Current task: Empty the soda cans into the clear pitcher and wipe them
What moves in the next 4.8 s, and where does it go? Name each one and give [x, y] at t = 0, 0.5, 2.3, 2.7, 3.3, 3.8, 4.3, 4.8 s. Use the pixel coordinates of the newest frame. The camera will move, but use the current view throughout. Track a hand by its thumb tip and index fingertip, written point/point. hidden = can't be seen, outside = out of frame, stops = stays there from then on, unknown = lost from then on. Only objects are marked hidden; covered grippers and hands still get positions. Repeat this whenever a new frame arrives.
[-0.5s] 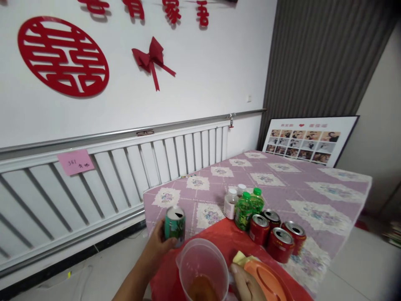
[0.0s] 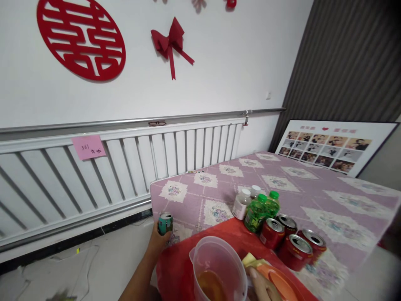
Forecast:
red soda can: [295, 253] [295, 253] [300, 257] [313, 265] [278, 247] [242, 240] [233, 248] [230, 248]
clear plastic pitcher: [217, 273] [217, 273] [217, 273] [217, 273] [217, 281] [217, 278] stops

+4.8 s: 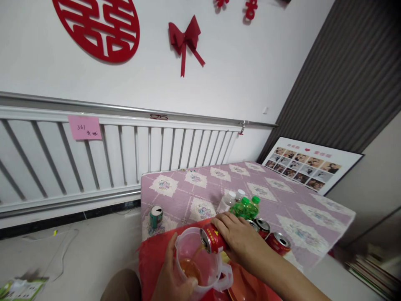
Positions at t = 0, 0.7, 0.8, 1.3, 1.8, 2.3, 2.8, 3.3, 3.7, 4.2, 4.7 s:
red soda can: [213, 237] [211, 239] [210, 240] [206, 243] [206, 244] [204, 242] [201, 242] stops
left hand: [185, 282]/[176, 234] [188, 278]/[175, 235] [189, 277]/[175, 235] [189, 275]/[176, 234] [186, 277]/[176, 233] [185, 276]/[174, 234] [186, 277]/[176, 235] [186, 277]/[176, 235] [188, 278]/[178, 236] [188, 276]/[176, 236] [191, 272]/[177, 232]
right hand: [226, 241]/[211, 223] [216, 232]/[208, 225] [215, 232]/[208, 226] [209, 235]/[206, 230] [207, 235]/[205, 232] [204, 235]/[203, 232] [200, 237]/[198, 231] [200, 239]/[197, 231] [200, 239]/[196, 231] [199, 238]/[195, 230] [203, 238]/[201, 233]

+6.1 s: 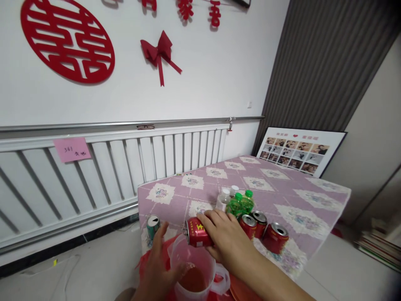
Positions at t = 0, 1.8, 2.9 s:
red soda can: [199, 232] [170, 217] [170, 216]
left hand: [181, 258]/[165, 223] [175, 206]/[172, 189] [185, 257]/[171, 221]
right hand: [207, 240]/[197, 217] [237, 252]/[239, 226] [226, 258]/[227, 229]

